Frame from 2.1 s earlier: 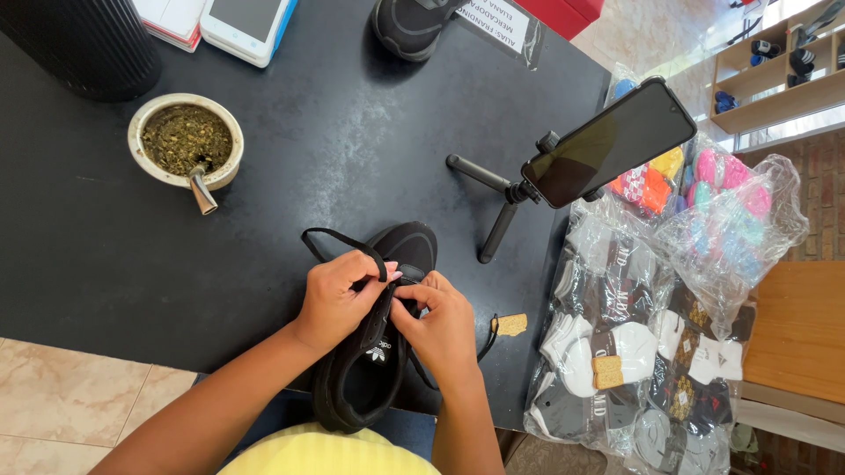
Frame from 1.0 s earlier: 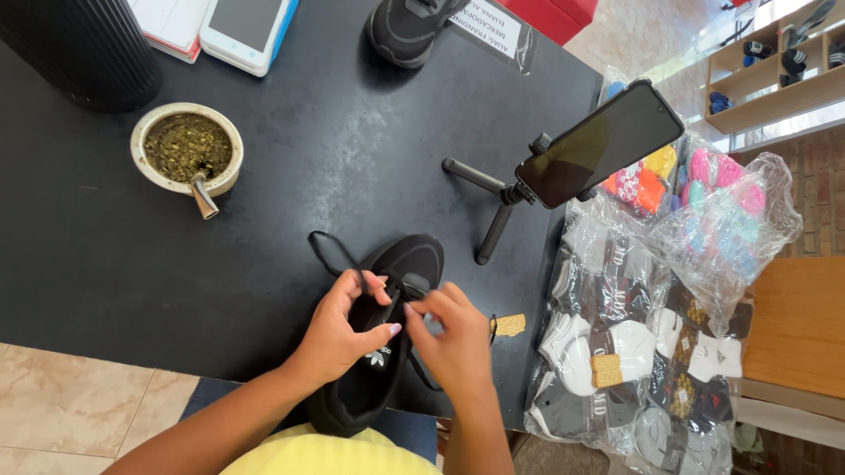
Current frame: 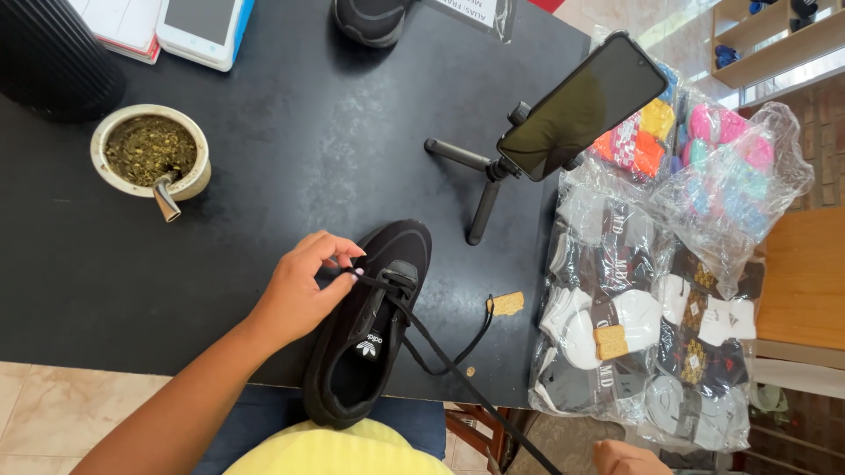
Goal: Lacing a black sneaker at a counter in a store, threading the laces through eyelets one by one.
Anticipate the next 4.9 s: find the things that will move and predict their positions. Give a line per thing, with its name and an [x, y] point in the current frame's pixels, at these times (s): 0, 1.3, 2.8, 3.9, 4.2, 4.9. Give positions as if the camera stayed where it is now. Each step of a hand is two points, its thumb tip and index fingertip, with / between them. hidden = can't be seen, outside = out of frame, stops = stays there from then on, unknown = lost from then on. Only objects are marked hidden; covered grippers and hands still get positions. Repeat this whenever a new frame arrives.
black sneaker with white logo: [368, 325] [368, 325] [373, 330] [380, 306] stops
black shoelace: [425, 334] [437, 342] hidden [503, 341] [505, 332] [358, 302]
left hand: [351, 275]/[362, 260] [361, 266]/[359, 276] [389, 305]/[392, 254] [385, 322]/[400, 341] [404, 321]/[412, 326] [198, 361]/[216, 349]

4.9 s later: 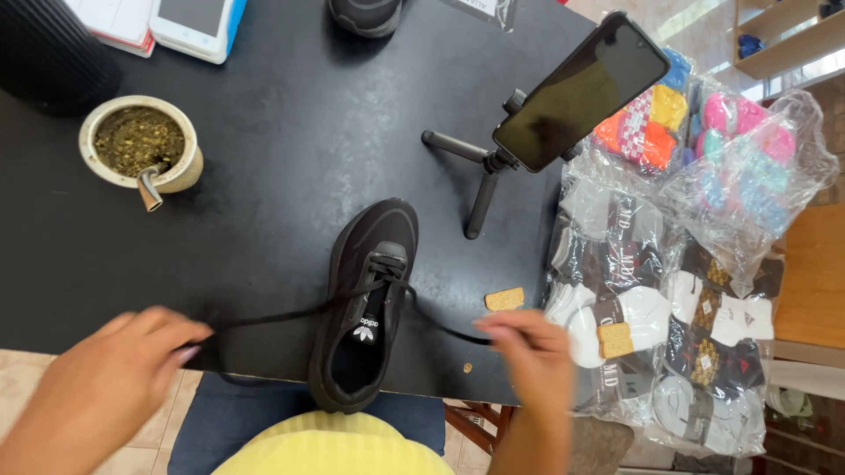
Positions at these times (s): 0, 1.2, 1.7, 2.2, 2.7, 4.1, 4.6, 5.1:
black shoelace: [350, 297] [399, 284] [401, 285] [405, 277] [411, 278] [334, 293] [318, 302] hidden
left hand: [190, 354]/[208, 343] [391, 293]/[372, 305] [390, 292]/[379, 299] [387, 290]/[375, 296] [386, 282]/[372, 284] [205, 299]/[203, 301] unknown
right hand: [490, 326]/[495, 317] [411, 287]/[409, 290] [407, 298]/[405, 288] [422, 285]/[418, 278] [402, 310]/[418, 296] [398, 316]/[429, 307] [398, 323]/[419, 305] [393, 319]/[404, 274]

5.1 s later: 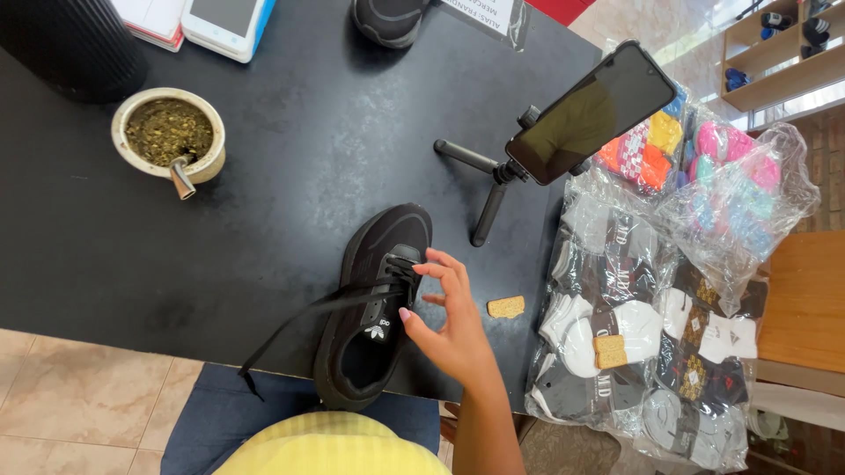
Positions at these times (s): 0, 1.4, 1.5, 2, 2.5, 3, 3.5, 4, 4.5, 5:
black shoelace: hidden [372, 274] [377, 273] [316, 288] [324, 282] [331, 277] [338, 242] [344, 232] [356, 236] [353, 243]
right hand: [401, 315]/[414, 272] [419, 323]/[394, 292] [419, 322]/[391, 291] [418, 317]/[390, 290] [411, 316]/[385, 287] [393, 299]/[385, 295] [394, 301]/[384, 296] [387, 295]/[380, 285] [385, 283]/[384, 290] [389, 280]/[381, 282]

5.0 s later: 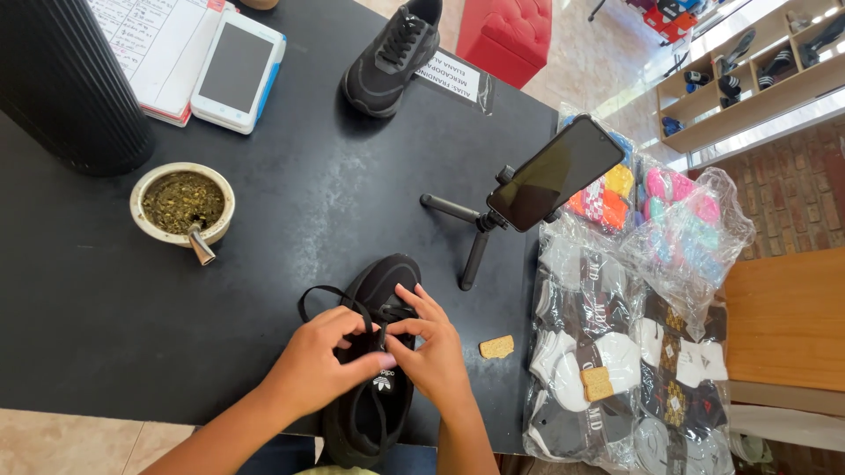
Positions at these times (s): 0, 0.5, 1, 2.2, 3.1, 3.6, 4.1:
black shoelace: [353, 302] [353, 305] [354, 306] [356, 308] [411, 355] stops
left hand: [388, 360]/[373, 341] [384, 370]/[368, 345] [375, 363]/[374, 331] [369, 363]/[371, 332] [362, 350]/[353, 334] [346, 335]/[349, 337] [346, 305]/[348, 306]
right hand: [387, 335]/[380, 338] [389, 339]/[386, 340] [458, 346]/[449, 341] [383, 339]/[389, 342] [533, 448]/[532, 458] [534, 443]/[531, 452] [532, 444]/[531, 450]

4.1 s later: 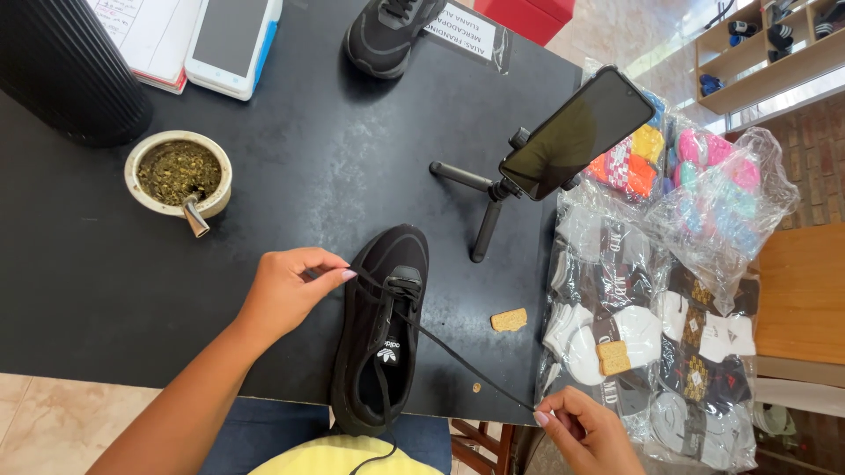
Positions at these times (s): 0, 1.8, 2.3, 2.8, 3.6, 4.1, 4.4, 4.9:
black shoelace: [417, 327] [481, 339] [477, 335] [474, 331] [565, 368] [560, 377] [508, 361] [466, 341]
mate cup with metal straw: [178, 174] [178, 174] [178, 174] [205, 175] [438, 363] [418, 370] [341, 282] [204, 174]
left hand: [348, 273]/[351, 275] [392, 325]/[385, 276] [207, 244]/[148, 222] [247, 215]/[194, 158] [429, 435]/[443, 293] [403, 445]/[424, 309] [350, 347]/[337, 223] [236, 213]/[189, 156]
right hand: [540, 413]/[540, 419] [747, 435]/[740, 431] unknown

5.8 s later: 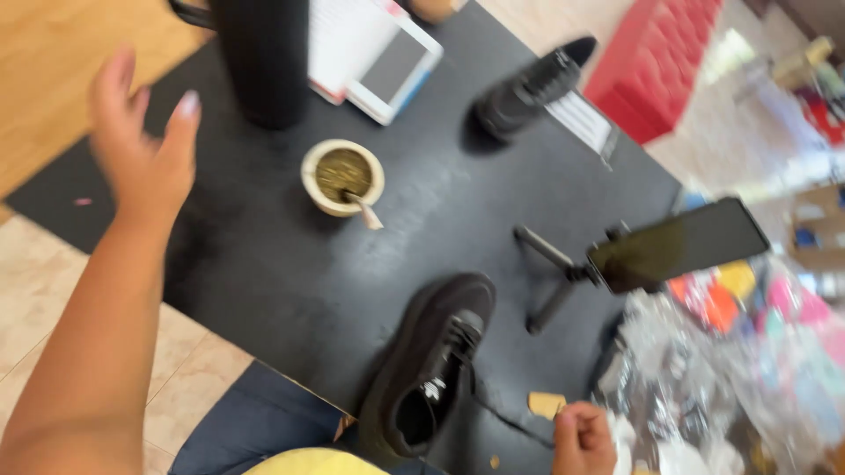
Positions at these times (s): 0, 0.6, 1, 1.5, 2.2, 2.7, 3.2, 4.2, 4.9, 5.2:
black shoelace: [478, 393] [469, 378] [468, 380] [471, 376] [470, 378] [470, 378] [469, 379] [462, 358] [464, 368] [475, 374]
black ribbed thermos: [261, 55] [231, 26] [133, 109] [74, 188] [59, 160] [81, 154] [65, 165] [173, 155] [220, 17] [230, 49]
left hand: [184, 100]/[127, 55] outside [172, 49]/[153, 27] [198, 159]/[180, 117] [220, 140]/[198, 102] [238, 134]/[211, 93] [217, 149]/[189, 111] [167, 100]/[171, 71] outside/[128, 8] unknown
right hand: [568, 409]/[566, 413] [523, 387]/[524, 393] [515, 392]/[513, 401] [513, 384]/[514, 395] [514, 388]/[514, 398] [516, 390]/[515, 402] [513, 387]/[512, 398] [512, 384]/[509, 393] [520, 405]/[518, 394] [609, 440]/[603, 438]

